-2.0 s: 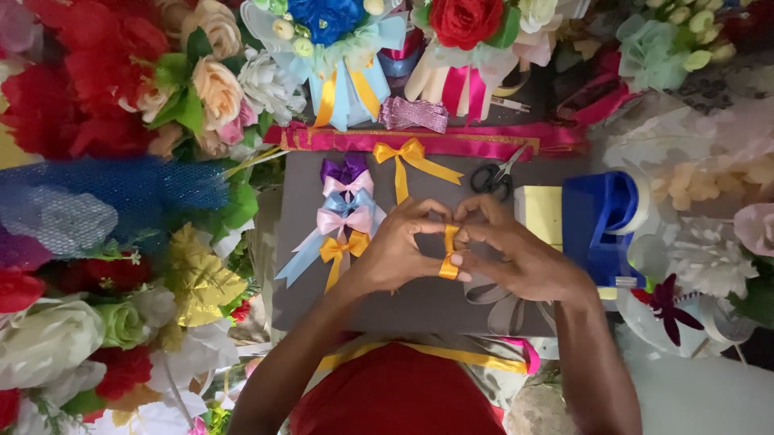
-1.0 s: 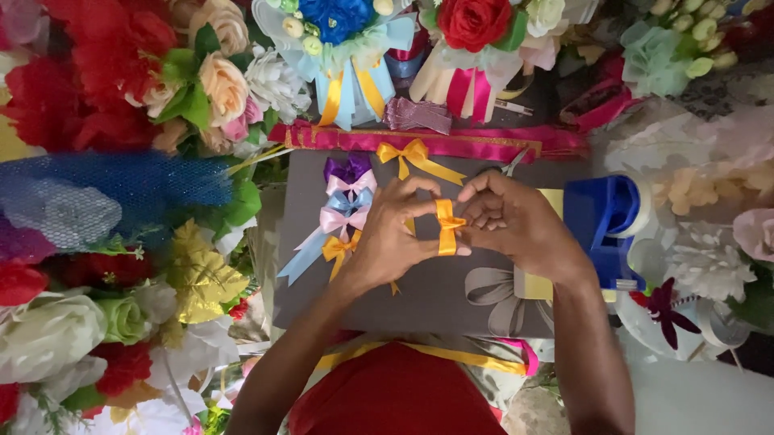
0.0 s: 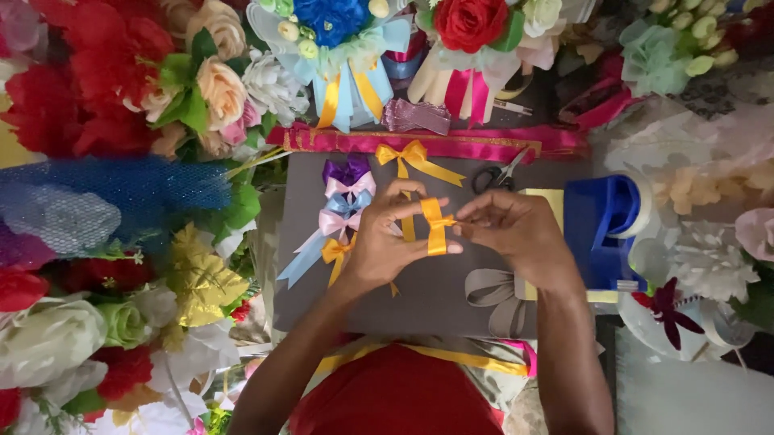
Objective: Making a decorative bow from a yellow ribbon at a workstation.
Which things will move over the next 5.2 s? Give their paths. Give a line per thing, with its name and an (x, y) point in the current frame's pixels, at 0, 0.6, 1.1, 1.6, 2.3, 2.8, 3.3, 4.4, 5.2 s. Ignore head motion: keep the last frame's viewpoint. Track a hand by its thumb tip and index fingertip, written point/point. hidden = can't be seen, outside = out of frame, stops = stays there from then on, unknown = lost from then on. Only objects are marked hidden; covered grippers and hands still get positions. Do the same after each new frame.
yellow ribbon bow: (437, 225) (441, 226) (444, 233) (441, 241) (441, 240) (445, 243) (433, 247) (430, 247) (425, 249)
left hand: (456, 249)/(447, 204) (450, 234)/(442, 206) (460, 247)/(452, 221) (446, 249)/(441, 229) (447, 247)/(444, 231) (453, 249)/(446, 235) (450, 273)/(447, 226) (445, 263)/(446, 233) (440, 260)/(437, 241)
right hand: (455, 233)/(460, 216) (458, 237)/(457, 236) (476, 256)/(479, 253) (461, 254)/(453, 225) (457, 259)/(450, 256) (467, 259)/(456, 263) (460, 250)/(453, 260) (444, 243)/(443, 239) (435, 248)/(444, 251)

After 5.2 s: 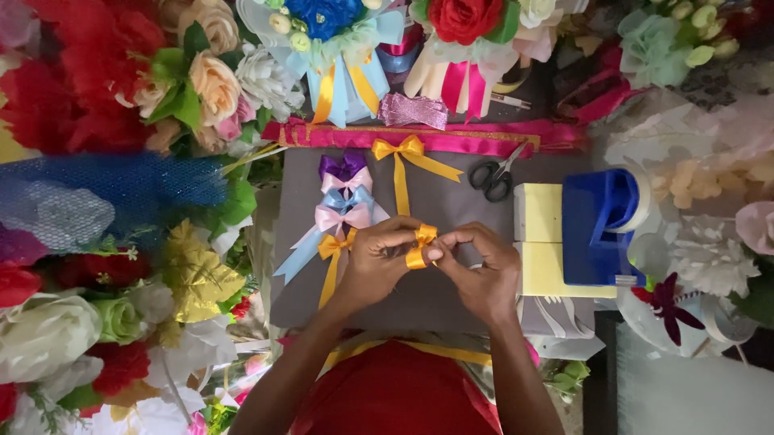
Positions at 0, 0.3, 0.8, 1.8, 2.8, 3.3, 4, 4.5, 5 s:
yellow ribbon bow: (421, 247) (417, 237) (418, 240) (418, 271) (423, 278) (417, 255) (443, 256) (436, 255) (432, 249)
left hand: (436, 258)/(433, 239) (422, 241)/(406, 208) (423, 238)/(410, 207) (421, 287)/(417, 276) (430, 290)/(428, 285) (426, 255)/(423, 252) (440, 264)/(428, 247) (438, 255)/(439, 252) (430, 250)/(432, 245)
right hand: (431, 245)/(440, 248) (445, 244)/(450, 248) (443, 248)/(439, 235) (431, 283)/(427, 274) (432, 292)/(426, 284) (434, 272)/(435, 261) (446, 252)/(449, 254) (444, 254)/(448, 253) (439, 248)/(440, 245)

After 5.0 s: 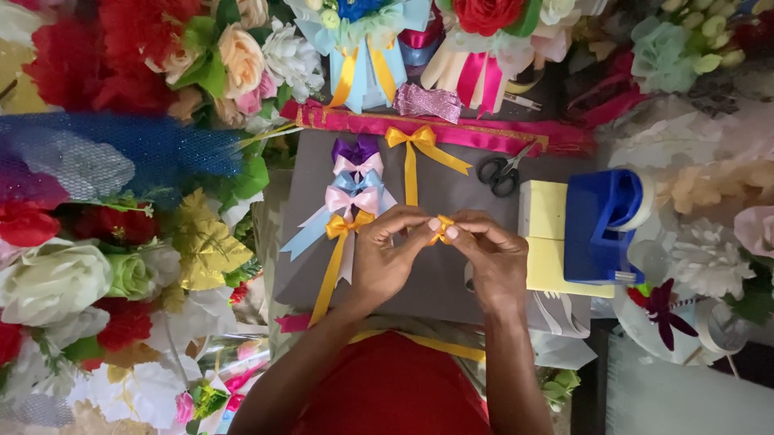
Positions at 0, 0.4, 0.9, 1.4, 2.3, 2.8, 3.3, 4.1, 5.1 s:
yellow ribbon bow: (441, 228) (435, 239) (439, 226) (448, 225) (441, 214) (445, 213) (423, 208) (429, 195) (414, 156)
left hand: (440, 228)/(442, 224) (442, 224)/(443, 227) (435, 216)/(436, 221) (447, 251)/(435, 228) (434, 237)/(438, 233) (430, 233)/(434, 224) (422, 224)/(413, 210) (419, 232)/(403, 188) (404, 225)/(401, 220)
right hand: (447, 229)/(448, 227) (441, 232)/(446, 227) (454, 222)/(454, 225) (467, 213)/(464, 213) (448, 240)/(453, 239) (454, 238)/(457, 238) (467, 245)/(474, 259) (443, 195)/(447, 179) (431, 150)/(441, 137)

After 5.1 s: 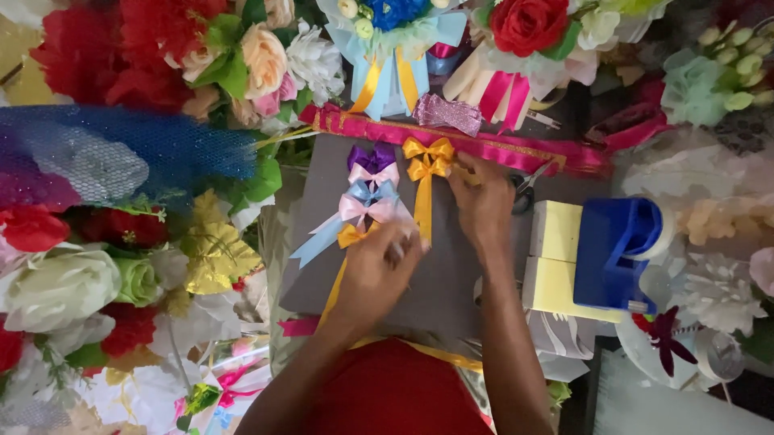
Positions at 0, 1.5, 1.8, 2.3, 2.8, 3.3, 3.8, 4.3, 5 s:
long yellow ribbon strip: (427, 347) (427, 347) (398, 370) (415, 390) (437, 418) (489, 430) outside outside (494, 362)
left hand: (423, 245)/(420, 239) (360, 358)/(375, 336) (350, 356)/(356, 346) (362, 355)/(372, 344) (375, 383)/(377, 384) (398, 368)/(401, 381) (482, 322)/(485, 339) (486, 338)/(474, 356) (453, 245)/(483, 276)
right hand: (451, 166)/(461, 153) (392, 357)/(387, 352) (396, 357)/(385, 346) (416, 367)/(414, 365) (430, 385)/(428, 380) (530, 411)/(525, 406) outside/(529, 429) (498, 310)/(492, 299) (495, 240)/(480, 235)

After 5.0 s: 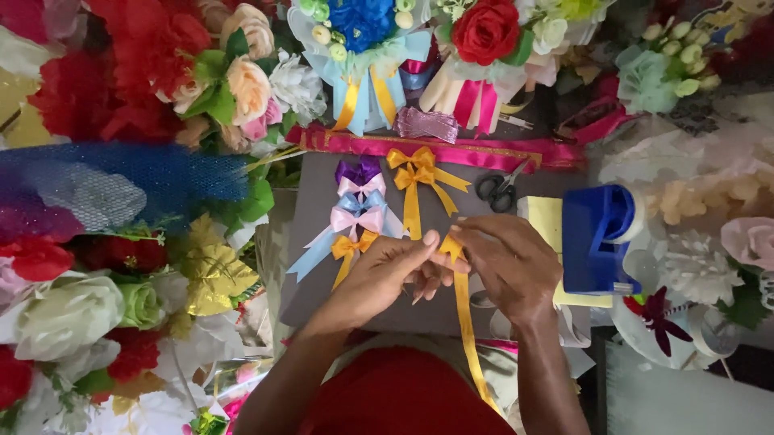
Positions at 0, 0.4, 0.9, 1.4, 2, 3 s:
long yellow ribbon strip: (467, 329) (463, 323) (461, 316) (445, 312) stops
left hand: (434, 240)/(467, 269) (438, 236)/(459, 265) (444, 233)/(455, 259) (461, 180)/(460, 225) (466, 179)/(480, 198) (441, 205)/(414, 227)
right hand: (474, 233)/(459, 230) (452, 239)/(439, 231) (444, 235)/(444, 213) (439, 218)/(447, 217) (462, 213)/(460, 205) (456, 213)/(458, 204)

